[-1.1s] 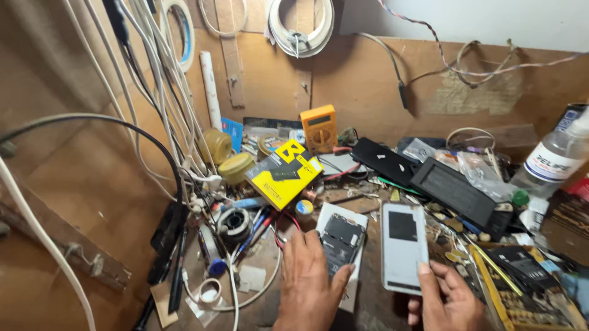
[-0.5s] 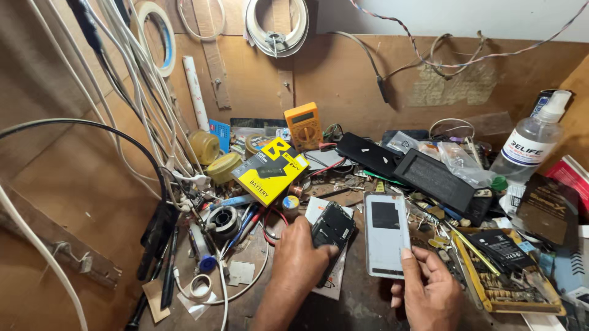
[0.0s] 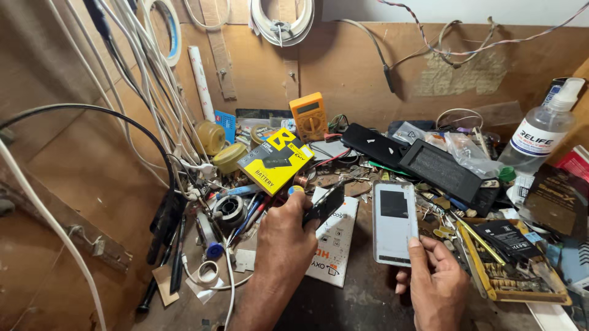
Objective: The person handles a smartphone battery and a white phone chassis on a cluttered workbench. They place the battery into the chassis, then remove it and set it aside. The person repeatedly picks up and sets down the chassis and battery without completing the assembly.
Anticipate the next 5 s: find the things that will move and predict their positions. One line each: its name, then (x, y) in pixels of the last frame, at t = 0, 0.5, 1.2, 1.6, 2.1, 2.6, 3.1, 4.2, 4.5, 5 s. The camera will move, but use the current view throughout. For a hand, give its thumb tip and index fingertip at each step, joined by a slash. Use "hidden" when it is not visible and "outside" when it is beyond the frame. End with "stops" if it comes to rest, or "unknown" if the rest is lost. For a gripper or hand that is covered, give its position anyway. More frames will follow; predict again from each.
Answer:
black opened smartphone with battery: (322, 208) (305, 220) (317, 241) (319, 242) (318, 244) (311, 240) stops
white phone back chassis: (395, 223) (395, 223) (391, 238) (394, 241) (394, 241) (394, 241) (394, 241) (394, 241) (394, 241) (400, 250)
left hand: (316, 219)/(308, 205) (301, 224)/(290, 217) (312, 240)/(304, 236) (316, 241)/(308, 240) (315, 242)/(306, 241) (308, 240)/(300, 236) stops
right hand: (413, 241)/(408, 240) (413, 240)/(409, 239) (409, 245)/(423, 249) (374, 216)/(378, 211) (351, 218)/(361, 218) (376, 237)/(378, 234) (429, 228)/(435, 223) (415, 232)/(421, 222) (433, 244)/(441, 248) (430, 247)/(441, 256)

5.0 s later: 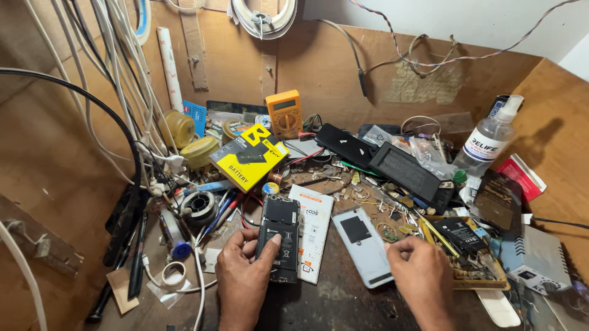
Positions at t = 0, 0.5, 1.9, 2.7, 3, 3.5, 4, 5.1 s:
black opened smartphone with battery: (279, 238) (275, 235) (272, 236) (256, 234) (255, 237) (267, 244) (295, 239) (309, 226)
white phone back chassis: (364, 246) (409, 234) (433, 237) (416, 246) stops
white and orange Oxycell packet: (308, 234) (308, 234) (308, 234) (302, 233) (333, 219) (419, 220) (441, 238) (434, 236)
left hand: (276, 239)/(267, 236) (272, 237)/(263, 233) (266, 238)/(258, 232) (251, 239)/(242, 234) (249, 241)/(240, 237) (260, 245)/(252, 238) (286, 237)/(278, 226) (328, 250)/(290, 215)
right hand: (388, 245)/(397, 253) (433, 237)/(442, 246) (461, 232)/(472, 237) (304, 246)/(328, 251) (356, 220)/(357, 228) (447, 225)/(444, 236) (468, 242)/(466, 256) (452, 227)/(443, 228)

